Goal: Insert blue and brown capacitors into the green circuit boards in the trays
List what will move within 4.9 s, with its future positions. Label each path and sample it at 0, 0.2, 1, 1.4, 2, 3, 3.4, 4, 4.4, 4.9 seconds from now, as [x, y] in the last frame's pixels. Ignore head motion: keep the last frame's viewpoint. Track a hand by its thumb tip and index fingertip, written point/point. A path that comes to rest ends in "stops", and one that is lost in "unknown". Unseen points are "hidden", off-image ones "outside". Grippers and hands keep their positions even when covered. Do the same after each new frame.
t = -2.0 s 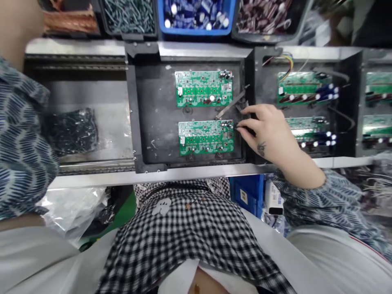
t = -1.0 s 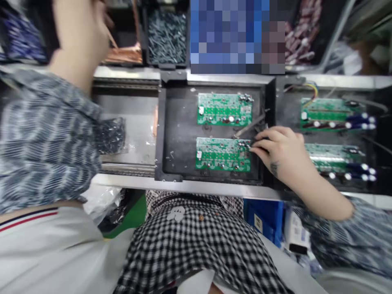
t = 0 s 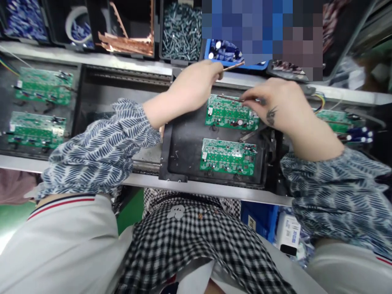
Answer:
bunch of copper strips: [228, 68] [223, 72] [234, 91] [225, 88] [244, 126] hidden hidden hidden hidden hidden
thin copper strip: [230, 99] [227, 106] [230, 114] [231, 118] stops
thin copper strip: hidden hidden hidden hidden [234, 138] [247, 148] [226, 162] stops
grey ribbon cable: [254, 133] [254, 133] [254, 133] [254, 133] [254, 133] [254, 133] [254, 133] [254, 133] [259, 114] [267, 88]
left hand: [218, 77]/[224, 86] [210, 78]/[220, 77] [225, 96]/[231, 100] [215, 93]/[221, 100] [233, 126]/[239, 129] [238, 147]/[253, 131] [254, 55]/[249, 34] [252, 41]/[255, 28] [248, 48]/[253, 42] [278, 15]/[278, 27]
right hand: [239, 107]/[235, 106] [238, 108]/[231, 111] [239, 106]/[229, 104] [244, 119]/[234, 122] [244, 142]/[231, 138] [255, 155]/[254, 149] [233, 169]/[225, 166] [240, 152]/[234, 144] [240, 113]/[241, 114] [269, 99]/[275, 75]

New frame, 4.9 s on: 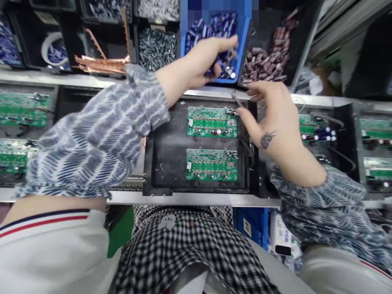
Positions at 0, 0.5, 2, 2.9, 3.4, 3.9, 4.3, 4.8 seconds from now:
handful of blue capacitors: [222, 62] [213, 149] [219, 156] [218, 161] [215, 164] [217, 163] [225, 161] [222, 159]
blue capacitor: hidden [218, 140] [232, 124] stops
blue capacitor: hidden hidden hidden [229, 151] [244, 126] [240, 126] [238, 128] [238, 128]
blue capacitor: hidden hidden hidden hidden hidden hidden [229, 163] [236, 131]
left hand: [236, 40]/[236, 50] [223, 130]/[224, 134] [228, 137]/[229, 154] [229, 145]/[232, 155] [223, 157]/[226, 154] [223, 157]/[231, 153] [233, 174]/[222, 169] [211, 165]/[216, 170]
right hand: [238, 110]/[240, 90] [215, 142]/[220, 138] [230, 138]/[227, 127] [229, 131]/[234, 133] [242, 130]/[237, 127] [238, 126]/[239, 123] [232, 166]/[222, 159] [241, 131]/[242, 126]

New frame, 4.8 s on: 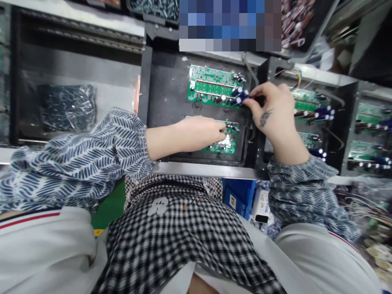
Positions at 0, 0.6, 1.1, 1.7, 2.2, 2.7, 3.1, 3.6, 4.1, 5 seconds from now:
handful of blue capacitors: [222, 131] [215, 146] [214, 174] [208, 179] [210, 191] [211, 186] [212, 183] [230, 122] [235, 126] hidden
blue capacitor: hidden [228, 141] [241, 146] [230, 141] stops
blue capacitor: hidden hidden hidden [221, 169] [235, 157] [231, 149] stops
blue capacitor: hidden hidden hidden hidden hidden [219, 183] [223, 181] [240, 144] [237, 144] [237, 145]
blue capacitor: hidden hidden hidden hidden hidden hidden hidden hidden [235, 126] [245, 153]
left hand: [209, 136]/[214, 143] [230, 133]/[231, 142] [226, 158]/[227, 160] [221, 165]/[230, 171] [218, 178]/[223, 181] [219, 182]/[227, 181] [225, 170]/[220, 180] [228, 128]/[241, 121] [240, 136]/[232, 135] unknown
right hand: [245, 102]/[247, 97] [236, 102]/[242, 104] [236, 151]/[232, 146] [231, 143]/[225, 140] [232, 160]/[231, 157] [229, 150]/[233, 150] [221, 182]/[222, 171] [238, 144]/[238, 141] [236, 146]/[237, 143] [247, 158]/[247, 153]

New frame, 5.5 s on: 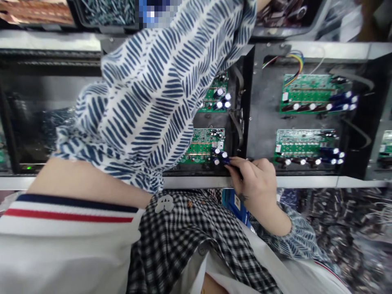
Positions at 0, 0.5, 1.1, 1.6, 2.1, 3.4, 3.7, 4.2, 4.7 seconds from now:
handful of brown capacitors: hidden hidden [155, 159] [150, 161] [159, 170] [175, 188] [176, 204] [175, 203] [173, 208]
brown capacitor: hidden hidden [175, 109] [169, 104] [165, 109] stops
brown capacitor: hidden hidden hidden hidden hidden [181, 171] [200, 162] [200, 160] [191, 167]
right hand: [229, 164]/[228, 164] [227, 164]/[224, 158] [171, 116]/[168, 112] [166, 107]/[167, 106] [161, 152]/[139, 138] [192, 173]/[176, 172] [202, 162]/[199, 158] [199, 161]/[200, 158] [183, 194]/[174, 191]

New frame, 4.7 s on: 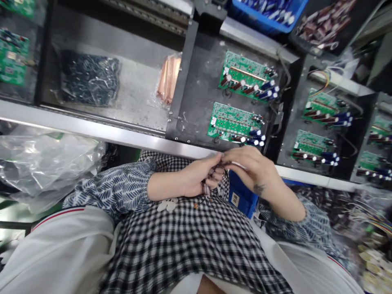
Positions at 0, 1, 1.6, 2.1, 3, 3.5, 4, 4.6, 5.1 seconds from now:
black tray with circuit boards and colored wires: [16, 29] [16, 29] [16, 29] [16, 29] [16, 29] hidden hidden [99, 47] [114, 57]
black tray with assembled circuit boards: [320, 127] [320, 127] [320, 127] [320, 127] [320, 127] [320, 127] [320, 127] [320, 127] [326, 119]
handful of brown capacitors: [211, 178] [203, 173] [207, 160] [201, 166] [193, 175] hidden hidden [153, 133] [152, 130]
brown capacitor: [229, 164] [227, 136] [225, 137] [225, 137] [225, 137] hidden hidden hidden hidden
brown capacitor: hidden [206, 171] [217, 158] [192, 151] [240, 144] [218, 130] [217, 131] [214, 132] hidden
left hand: [222, 153]/[224, 164] [209, 179]/[216, 172] [208, 168]/[215, 167] [172, 168]/[176, 166] [190, 181]/[192, 181] unknown
right hand: [229, 163]/[221, 159] [223, 142]/[224, 130] [219, 157]/[215, 151] [194, 153]/[192, 149] [240, 145]/[235, 141] [217, 132]/[213, 131] [216, 132]/[212, 131] [209, 84]/[209, 65] [195, 50]/[191, 49]

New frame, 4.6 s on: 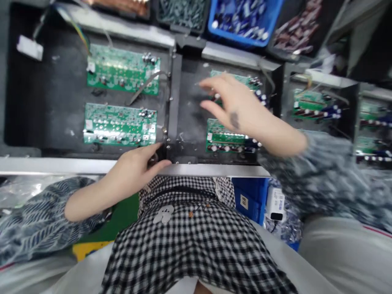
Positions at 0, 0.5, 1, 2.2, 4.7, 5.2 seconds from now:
black tray with two green circuit boards: [225, 110] [215, 111] [216, 112] [202, 99] stops
black tray with circuit boards and colored wires: [92, 91] [113, 95] [94, 95] [92, 90] stops
black tray with assembled circuit boards: [317, 123] [321, 117] [290, 119] [52, 66] hidden hidden
handful of brown capacitors: [153, 159] [152, 157] hidden [67, 129] hidden hidden
brown capacitor: hidden hidden hidden [124, 83] [74, 69] hidden
brown capacitor: hidden hidden hidden hidden [65, 73] [81, 76]
left hand: [168, 160]/[161, 145] [172, 161]/[158, 147] [156, 163]/[160, 155] [65, 112]/[74, 125] unknown
right hand: [199, 107]/[195, 89] [180, 77]/[176, 77] [171, 76]/[177, 64] [113, 82]/[112, 86] [65, 76]/[62, 74] [77, 77]/[80, 78]

